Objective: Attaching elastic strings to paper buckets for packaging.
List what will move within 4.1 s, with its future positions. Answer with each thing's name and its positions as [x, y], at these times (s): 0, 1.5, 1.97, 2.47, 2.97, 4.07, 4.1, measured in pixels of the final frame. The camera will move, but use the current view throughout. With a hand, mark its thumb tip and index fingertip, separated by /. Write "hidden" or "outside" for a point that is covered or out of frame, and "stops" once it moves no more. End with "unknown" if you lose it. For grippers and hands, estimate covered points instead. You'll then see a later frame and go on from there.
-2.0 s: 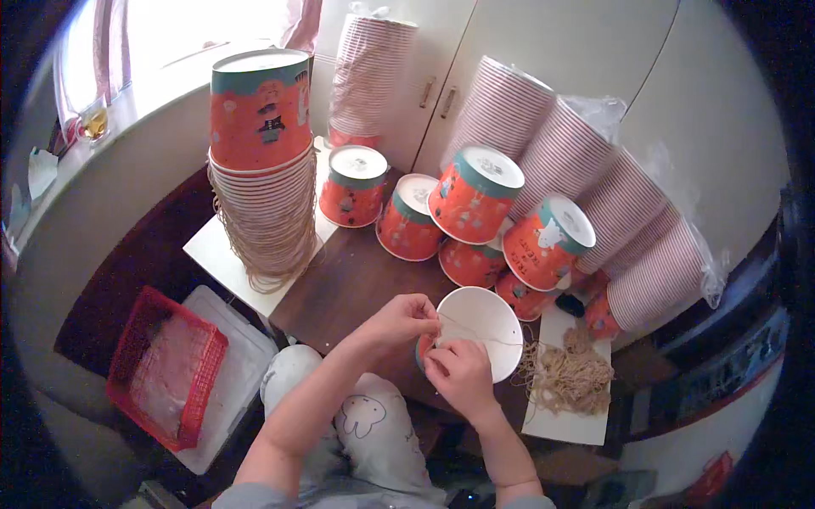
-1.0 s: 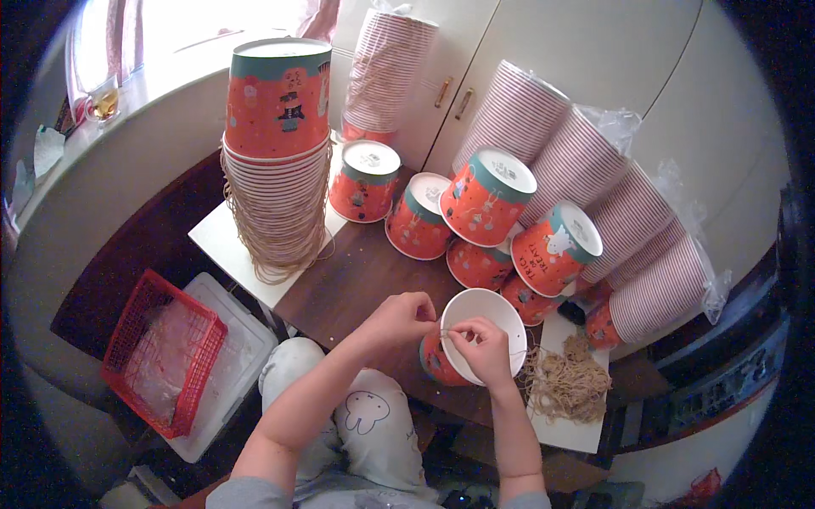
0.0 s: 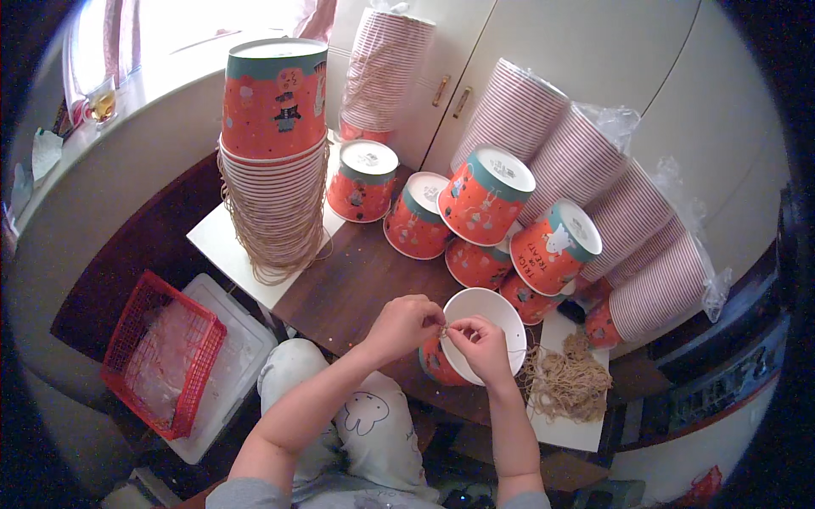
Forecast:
left hand: [436, 326]/[439, 319] [445, 330]/[448, 331] [444, 333]/[447, 335] [445, 334]/[446, 338] [445, 333]/[447, 337] [450, 331]/[451, 326] [451, 331]/[452, 325]
right hand: [448, 333]/[450, 328] [457, 330]/[462, 312] [453, 343]/[459, 330] stops

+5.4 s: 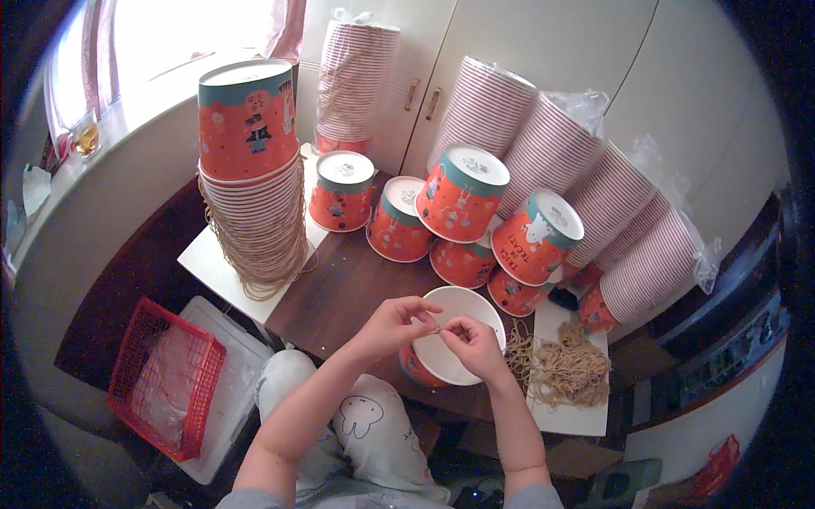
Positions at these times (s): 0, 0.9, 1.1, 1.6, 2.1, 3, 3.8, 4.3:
tan handle string: [439, 330] [440, 327] [441, 328] [436, 329] [439, 327] [433, 317] [467, 317] [453, 306]
left hand: [433, 325]/[440, 312] [426, 323]/[429, 313] [429, 332]/[426, 325] [427, 329]/[427, 326] [431, 327]/[431, 323] [428, 324]/[426, 312] [420, 335]/[416, 330] [418, 345]/[412, 343]
right hand: [441, 333]/[443, 330] [444, 331]/[448, 326] [446, 330]/[449, 326] [441, 332]/[445, 327] [442, 331]/[445, 327] [438, 319]/[440, 314] [462, 282]/[471, 265] [480, 281]/[481, 267]

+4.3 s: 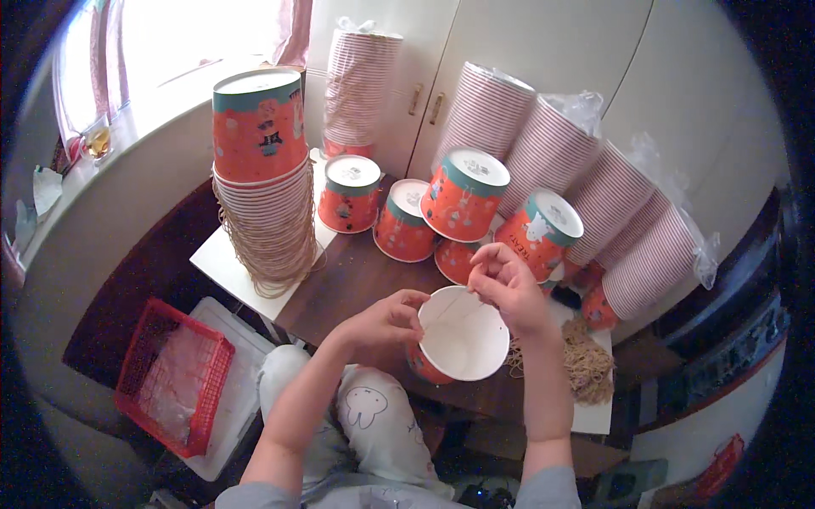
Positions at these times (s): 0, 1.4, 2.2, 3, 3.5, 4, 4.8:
orange and teal paper bucket: [460, 335] [469, 353] [466, 352] [462, 357] [461, 355] [461, 355] [463, 342]
tan handle string: [453, 299] [495, 346] [473, 347] [464, 361] [464, 363] [464, 363] [440, 303]
left hand: [421, 339]/[415, 337] [423, 317]/[419, 315] [447, 341]/[447, 338] [439, 312]/[443, 306] [427, 309]/[437, 306] [426, 310]/[436, 307] [411, 287]/[418, 294]
right hand: [477, 274]/[478, 261] [503, 318]/[502, 321] [484, 339]/[485, 327] [451, 316]/[451, 312] [449, 316]/[452, 315] [449, 316]/[453, 314] [448, 315]/[451, 305]

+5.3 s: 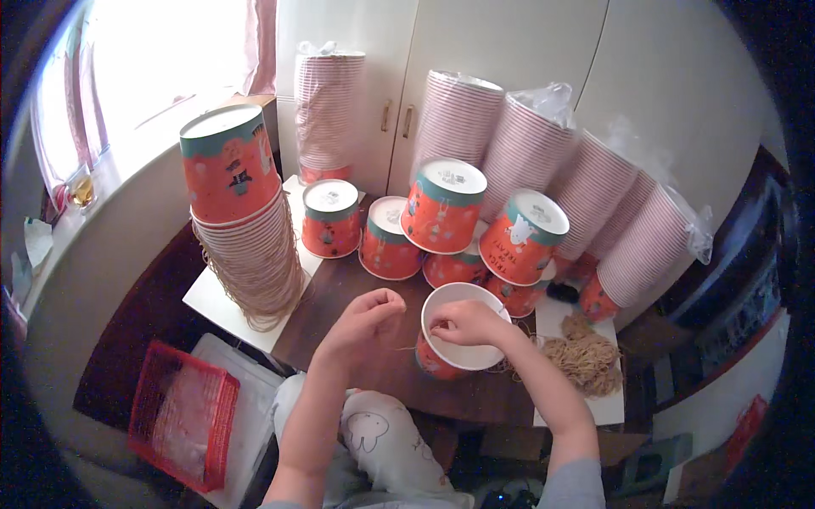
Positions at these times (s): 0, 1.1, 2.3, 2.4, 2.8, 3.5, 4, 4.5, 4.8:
tan handle string: [433, 337] [442, 330] [484, 314] [486, 314] [487, 313] [486, 313] [487, 314] [440, 333] [439, 339]
left hand: [397, 306]/[397, 312] [438, 325]/[439, 329] [433, 330]/[428, 325] [429, 329]/[424, 324] [424, 349]/[424, 340] [429, 331]/[428, 325] [433, 333]/[432, 327] [432, 333]/[430, 322] [433, 331]/[428, 321]
right hand: [438, 331]/[434, 326] [446, 336]/[451, 328] [439, 342]/[442, 334] [440, 339]/[443, 334] [440, 335]/[445, 333] [441, 334]/[445, 331] [442, 334]/[446, 330] [447, 335]/[442, 319] [447, 337]/[447, 326]

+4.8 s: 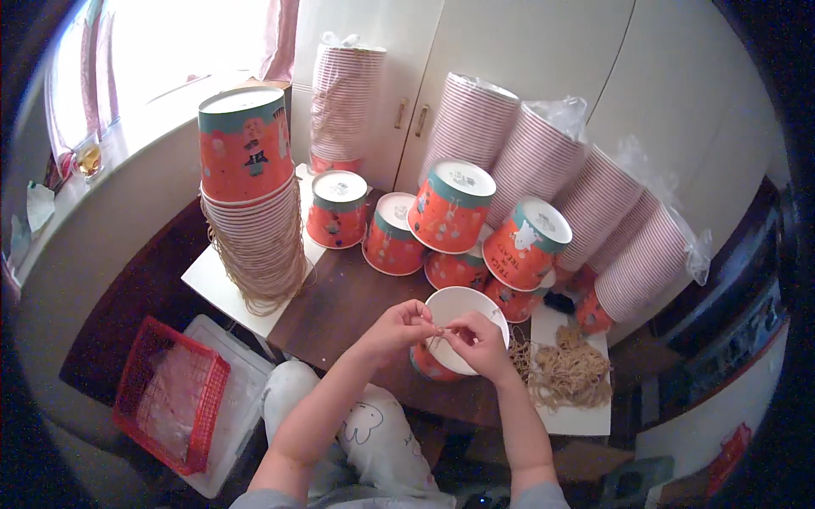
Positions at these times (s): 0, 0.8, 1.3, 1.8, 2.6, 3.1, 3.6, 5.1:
tan handle string: [439, 336] [442, 335] [446, 332] [447, 333] [443, 335] [446, 336] [451, 330] [482, 305]
left hand: [435, 327]/[430, 318] [433, 318]/[423, 312] [439, 328]/[436, 319] [439, 330]/[440, 332] [437, 326]/[439, 324] [436, 328]/[435, 327] [443, 335]/[441, 327] [433, 340]/[430, 334]
right hand: [448, 335]/[449, 324] [448, 332]/[452, 328] [457, 330]/[458, 328] [454, 330]/[455, 327] [455, 332]/[456, 331] [461, 332]/[461, 331] [452, 327]/[454, 324] [493, 277]/[500, 276]

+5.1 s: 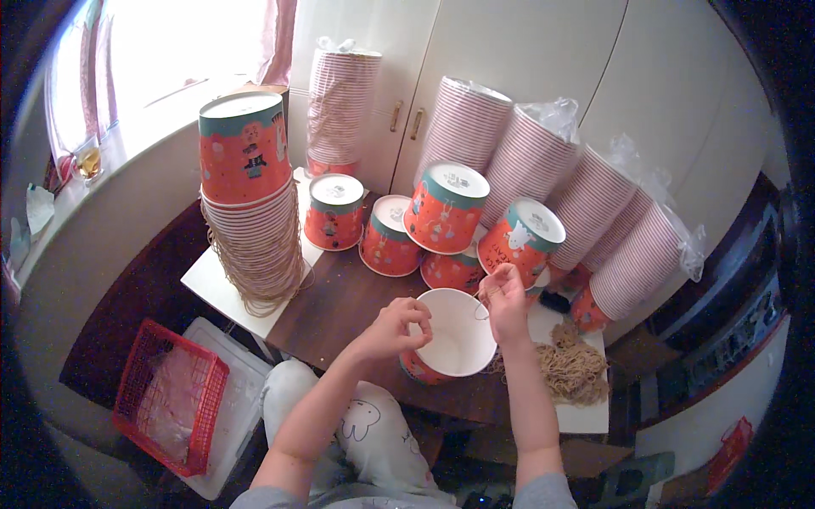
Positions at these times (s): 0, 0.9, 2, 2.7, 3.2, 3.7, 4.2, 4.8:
orange and teal paper bucket: [450, 336] [448, 338] [442, 338] [446, 343] [343, 157] [239, 66] [238, 137] [255, 141]
tan handle string: [476, 303] [455, 308] [473, 325] [435, 328] [390, 297] [254, 164] [243, 250] hidden
left hand: [428, 338]/[425, 333] [409, 342]/[409, 336] [392, 342]/[395, 337] [403, 317]/[392, 317] [278, 203]/[268, 201] [199, 116]/[201, 113] [201, 158]/[196, 139] [283, 146]/[271, 109]
right hand: [486, 275]/[493, 274] [469, 314]/[468, 302] [416, 340]/[418, 336] [465, 318]/[463, 303] [419, 330]/[408, 301] [261, 210]/[253, 175] [267, 287]/[254, 258] [347, 436]/[338, 420]

